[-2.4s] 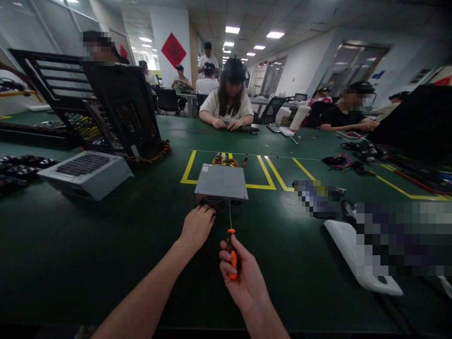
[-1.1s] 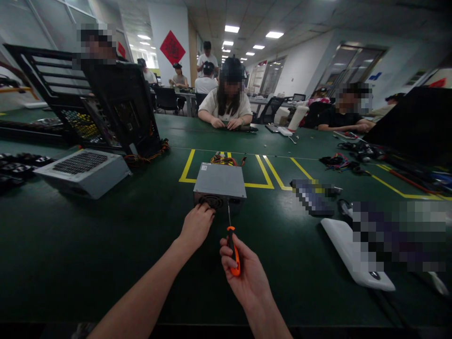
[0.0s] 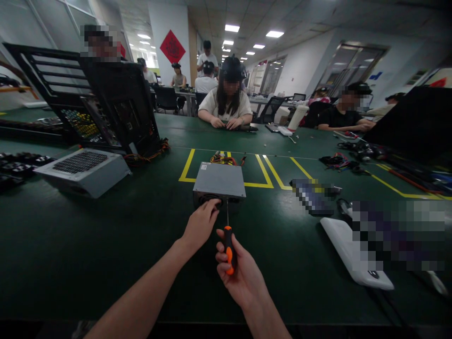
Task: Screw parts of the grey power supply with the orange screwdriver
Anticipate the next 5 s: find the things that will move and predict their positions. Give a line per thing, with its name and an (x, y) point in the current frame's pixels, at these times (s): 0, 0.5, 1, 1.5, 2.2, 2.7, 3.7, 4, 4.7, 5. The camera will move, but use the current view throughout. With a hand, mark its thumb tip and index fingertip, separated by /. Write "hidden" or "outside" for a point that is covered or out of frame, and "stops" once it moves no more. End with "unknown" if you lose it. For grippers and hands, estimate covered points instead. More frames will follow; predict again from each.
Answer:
left hand: (216, 211)/(221, 203) (212, 205)/(216, 191) (216, 206)/(219, 191) (209, 204)/(213, 189) (211, 205)/(214, 189) (220, 213)/(228, 211) (210, 202)/(214, 200) (212, 204)/(215, 201) (224, 214)/(229, 213) (225, 214)/(227, 211)

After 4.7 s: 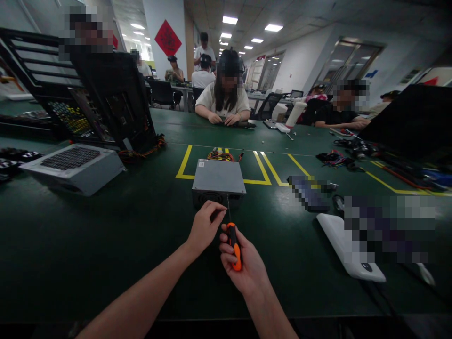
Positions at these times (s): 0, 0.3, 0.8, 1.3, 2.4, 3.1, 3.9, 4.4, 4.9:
orange and black screwdriver: (233, 241) (235, 241) (235, 242) (237, 241) (239, 243) (244, 273) (242, 284) (242, 288) (243, 289)
left hand: (222, 211)/(227, 210) (223, 211)/(225, 208) (224, 211)/(224, 201) (226, 211)/(227, 201) (225, 208)/(226, 199) (227, 212)/(227, 203) (224, 219)/(225, 213) (224, 227)/(221, 227) (222, 229)/(219, 228)
right hand: (233, 227)/(227, 229) (235, 227)/(228, 228) (236, 228)/(230, 228) (235, 229)/(229, 229) (239, 230)/(232, 230) (244, 256)/(232, 261) (240, 265)/(231, 271) (240, 268)/(234, 278) (240, 272)/(235, 279)

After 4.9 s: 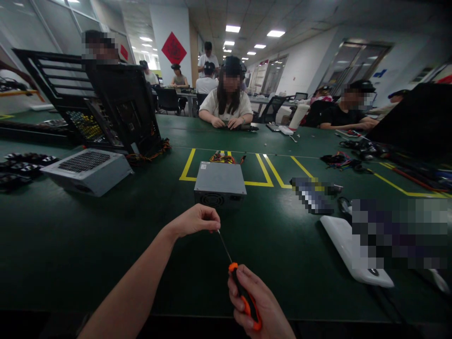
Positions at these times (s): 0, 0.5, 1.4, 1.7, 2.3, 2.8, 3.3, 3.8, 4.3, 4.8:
orange and black screwdriver: (240, 285) (243, 277) (251, 244) (250, 242) (254, 241) (248, 242) (244, 241) (249, 241) stops
left hand: (221, 228)/(219, 227) (226, 217)/(232, 217) (228, 211)/(223, 219) (226, 208)/(222, 219) (216, 204)/(217, 200) (216, 205)/(221, 192) stops
right hand: (238, 269)/(234, 276) (243, 261)/(229, 266) (250, 232)/(244, 232) (249, 229)/(246, 230) (252, 235)/(251, 233) (249, 235)/(242, 233) (247, 233)/(239, 231) (251, 234)/(245, 234) (245, 239)/(246, 235) (248, 239)/(244, 237)

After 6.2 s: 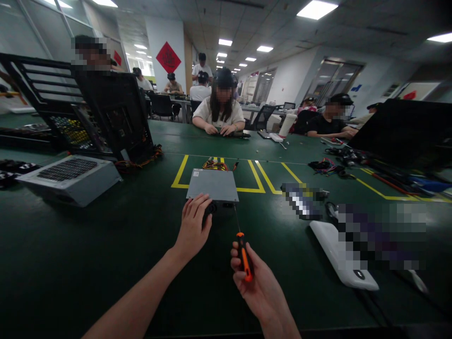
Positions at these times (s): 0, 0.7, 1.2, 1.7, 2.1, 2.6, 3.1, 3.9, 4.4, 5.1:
right hand: (244, 245)/(236, 243) (243, 244)/(240, 244) (244, 248)/(241, 246) (245, 246)/(239, 245) (247, 248)/(238, 244) (245, 247)/(238, 244) (246, 242)/(238, 239) (243, 241)/(237, 240) (244, 241)/(240, 242) (248, 236)/(243, 237)

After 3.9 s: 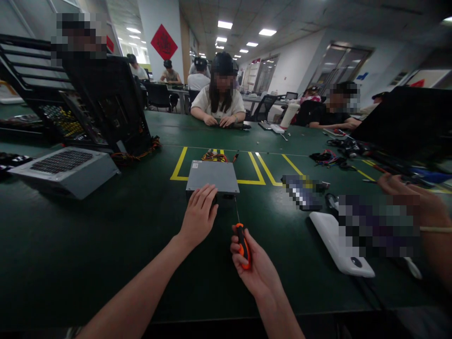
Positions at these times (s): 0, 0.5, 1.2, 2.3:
left hand: (216, 206)/(220, 191) (228, 204)/(226, 190) (233, 200)/(227, 189) (233, 199)/(227, 189)

